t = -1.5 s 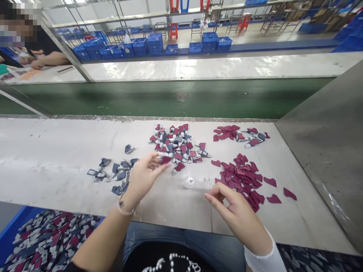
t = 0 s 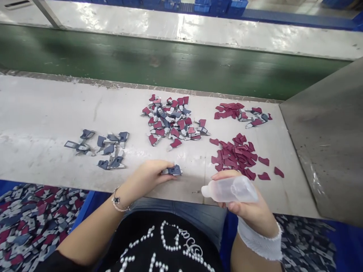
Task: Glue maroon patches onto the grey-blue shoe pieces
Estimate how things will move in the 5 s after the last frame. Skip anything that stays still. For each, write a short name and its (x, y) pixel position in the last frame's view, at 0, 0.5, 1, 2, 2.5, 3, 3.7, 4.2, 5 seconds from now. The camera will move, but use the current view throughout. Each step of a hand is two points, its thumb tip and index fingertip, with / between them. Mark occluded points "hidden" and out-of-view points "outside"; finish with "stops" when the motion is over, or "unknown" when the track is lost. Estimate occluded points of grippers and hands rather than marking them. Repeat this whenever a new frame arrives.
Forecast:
clear plastic glue bottle: (231, 190) (232, 199) (233, 206) (222, 215) (227, 209) (227, 218) (231, 227) (232, 230) (237, 217)
grey-blue shoe piece: (174, 171) (177, 170) (179, 179) (180, 188) stops
left hand: (176, 177)/(175, 169) (171, 170)/(175, 166) (186, 190)/(181, 166) (192, 204)/(185, 178) (193, 205)/(186, 178) (190, 205)/(186, 177) (185, 200)/(185, 173) (183, 198)/(185, 175) (186, 194)/(185, 177)
right hand: (226, 204)/(215, 178) (213, 214)/(219, 191) (203, 205)/(215, 189) (192, 211)/(208, 202) (197, 204)/(209, 192) (193, 213)/(211, 203) (196, 226)/(213, 218) (198, 224)/(213, 218) (204, 211)/(217, 205)

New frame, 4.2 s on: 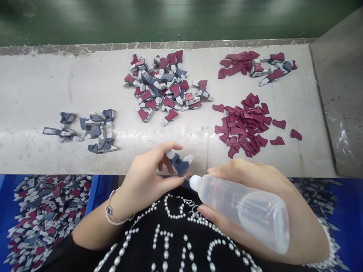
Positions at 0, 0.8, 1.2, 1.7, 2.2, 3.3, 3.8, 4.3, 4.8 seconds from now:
clear plastic glue bottle: (242, 208) (250, 195) (255, 199) (250, 193) (213, 137) (179, 132) stops
grey-blue shoe piece: (180, 164) (179, 163) (181, 166) (180, 164) (166, 160) (178, 158) (188, 159) (188, 159) (189, 164)
maroon patch: hidden hidden hidden hidden hidden (213, 125) (196, 164) (191, 162) (188, 169)
left hand: (182, 174)/(182, 150) (185, 170)/(182, 152) (187, 174)/(184, 154) (185, 174)/(182, 152) (180, 173)/(165, 155) (181, 164)/(174, 159) (190, 165)/(182, 160) (192, 167)/(186, 164) (191, 176)/(184, 171)
right hand: (199, 203)/(217, 196) (204, 191)/(222, 183) (206, 192)/(223, 182) (204, 191)/(223, 178) (212, 142)/(204, 113) (211, 125)/(213, 126) (199, 160)/(206, 165) (192, 159)/(206, 162) (193, 166)/(197, 173)

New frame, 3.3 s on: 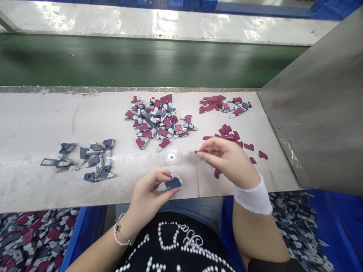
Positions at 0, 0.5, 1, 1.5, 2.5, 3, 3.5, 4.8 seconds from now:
grey-blue shoe piece: (172, 182) (180, 183) (181, 182) (182, 187) (182, 193) (183, 200) stops
maroon patch: (198, 152) (187, 187) (183, 185) (181, 192) (183, 198) (184, 204) stops
left hand: (174, 188)/(169, 183) (182, 188)/(175, 184) (184, 190)/(179, 187) (184, 198)/(178, 193) (185, 206)/(178, 198) (188, 211)/(182, 204) stops
right hand: (196, 152)/(198, 153) (189, 183)/(195, 187) (183, 182)/(195, 184) (185, 188)/(188, 195) (190, 195)/(189, 202) (191, 198)/(187, 204) (190, 197)/(192, 208) (191, 197)/(188, 204)

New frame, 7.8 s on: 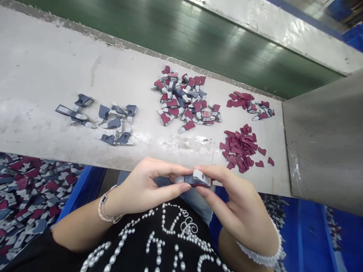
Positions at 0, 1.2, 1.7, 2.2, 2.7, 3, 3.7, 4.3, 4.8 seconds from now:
clear plastic glue bottle: (200, 143) (198, 142) (210, 146) (227, 151) (252, 160) (253, 159) (257, 156) (259, 168) (253, 168)
grey-blue shoe piece: (195, 179) (192, 116) stops
grey-blue shoe piece: (132, 110) (132, 110) (139, 114) (158, 117) (188, 149) (183, 149) (187, 150) (195, 160) (195, 160)
left hand: (187, 186)/(195, 175) (161, 110)/(160, 101) (141, 118)/(140, 110) (157, 112)/(158, 112) (197, 151)/(190, 124) (188, 141)/(187, 129) (195, 154)/(198, 138) (202, 171)/(203, 144) (203, 172)/(204, 145)
right hand: (200, 185)/(193, 172) (192, 146)/(188, 133) unknown

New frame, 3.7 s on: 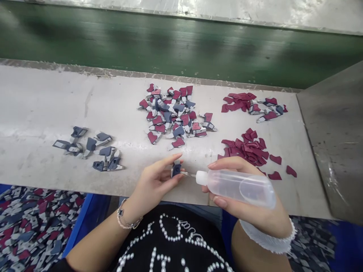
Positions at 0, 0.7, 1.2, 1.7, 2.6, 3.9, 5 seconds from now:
clear plastic glue bottle: (238, 188) (239, 205) (229, 208) (231, 210) (232, 215) (234, 229) hidden
grey-blue shoe piece: (176, 170) (183, 183) (181, 185) (183, 186) (184, 186) (183, 183) (183, 183)
left hand: (181, 176)/(183, 158) (187, 199)/(186, 166) (187, 201)/(185, 169) (188, 200)/(185, 168) (187, 199)/(186, 169) (181, 192)/(180, 166) (183, 194)/(180, 165)
right hand: (211, 196)/(211, 169) (203, 200)/(215, 185) (193, 200)/(204, 187) (194, 205)/(206, 190) (191, 213)/(207, 202) (194, 219)/(208, 212) unknown

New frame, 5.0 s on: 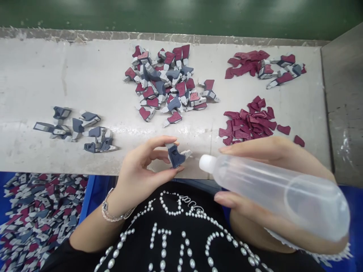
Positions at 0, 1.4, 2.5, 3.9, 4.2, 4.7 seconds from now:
grey-blue shoe piece: (176, 156) (172, 154) (181, 163) (184, 176) (186, 178) (183, 175)
maroon patch: hidden (235, 107) (183, 166) (186, 181) (188, 184) (185, 179)
left hand: (181, 169)/(176, 138) (177, 160)/(170, 154) (185, 171)/(181, 166) (189, 186)/(185, 179) (190, 190)/(185, 182) (186, 186)/(182, 180)

